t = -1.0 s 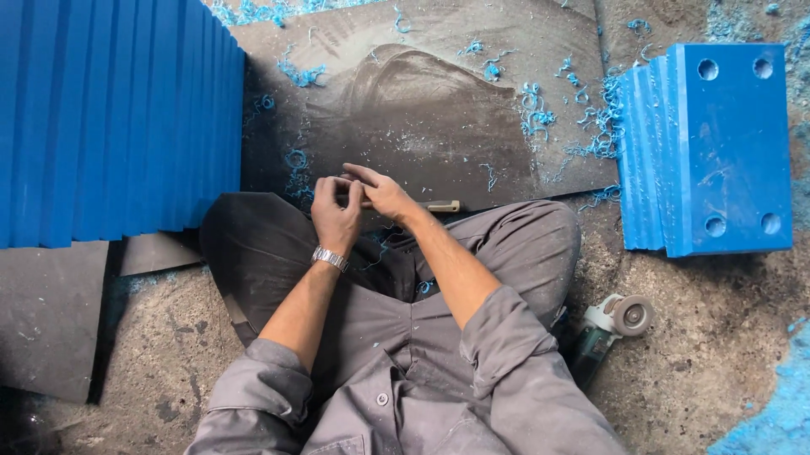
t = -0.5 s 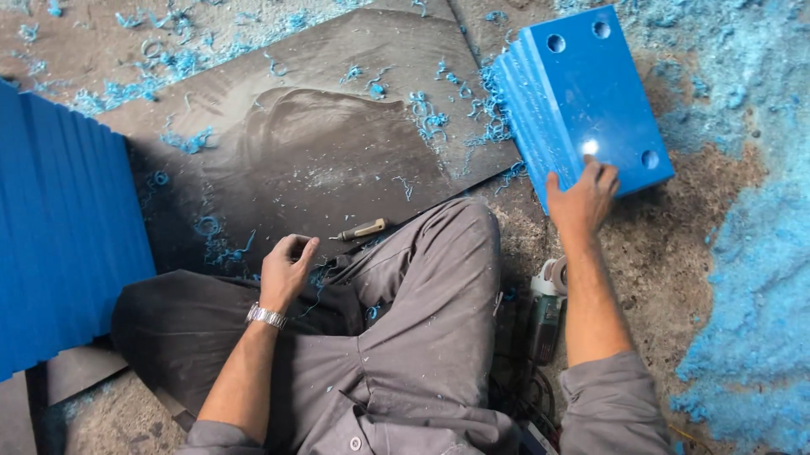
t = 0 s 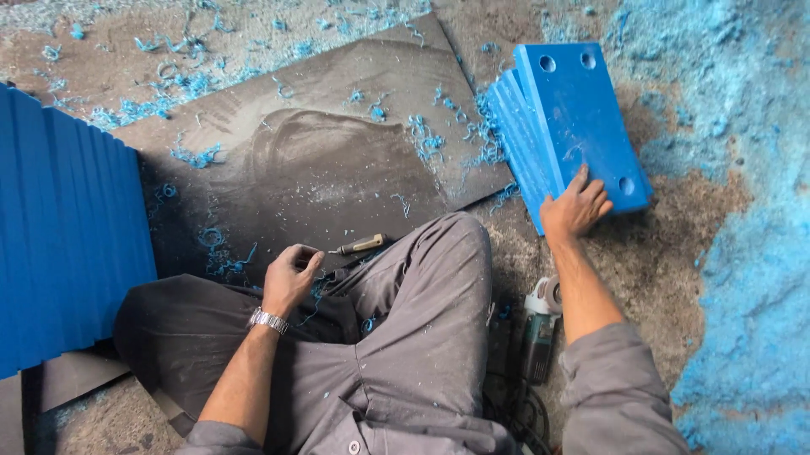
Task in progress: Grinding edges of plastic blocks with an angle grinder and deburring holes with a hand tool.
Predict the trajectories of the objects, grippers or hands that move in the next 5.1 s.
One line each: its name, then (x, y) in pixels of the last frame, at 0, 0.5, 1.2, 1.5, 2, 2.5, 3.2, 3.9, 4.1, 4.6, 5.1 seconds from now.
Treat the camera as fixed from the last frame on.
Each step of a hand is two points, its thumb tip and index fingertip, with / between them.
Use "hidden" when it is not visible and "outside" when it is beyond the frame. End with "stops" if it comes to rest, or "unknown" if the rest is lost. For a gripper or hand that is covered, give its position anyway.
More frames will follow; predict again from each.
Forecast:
blue plastic block with four holes: (583, 126) (396, 134) (272, 210) (310, 194) (323, 191) (315, 196) (308, 201) (302, 204) (305, 199) (301, 201) (290, 204)
angle grinder: (540, 326) (540, 326) (540, 326) (540, 326) (542, 326) (542, 293) (465, 215) (446, 218) (387, 229) (456, 207) (417, 232)
left hand: (321, 254)/(316, 255) (295, 238)/(285, 226) (259, 228)/(229, 211) (261, 222)/(235, 206) (257, 221)/(233, 202) (264, 226)/(234, 206) (271, 230)/(246, 212) (271, 232)/(246, 216) (271, 230)/(247, 215) (272, 232)/(248, 218) (278, 235)/(256, 219)
right hand: (548, 195)/(586, 164) (469, 199)/(472, 165) (378, 192)/(368, 157) (425, 306)/(437, 284) (517, 342)/(553, 352) (531, 312)/(537, 317) (441, 239)/(462, 217) (425, 241)/(446, 219) (370, 265)/(395, 223) (428, 229)/(451, 211) (399, 262)/(414, 230)

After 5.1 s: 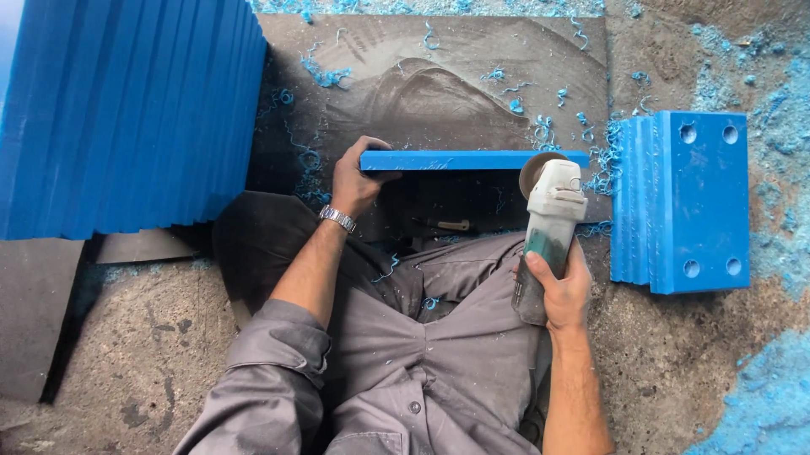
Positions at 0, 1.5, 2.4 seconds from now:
angle grinder: (551, 233) (484, 221) (424, 230)
right hand: (530, 255)/(546, 229) (469, 245)/(497, 210) (420, 261)/(439, 215)

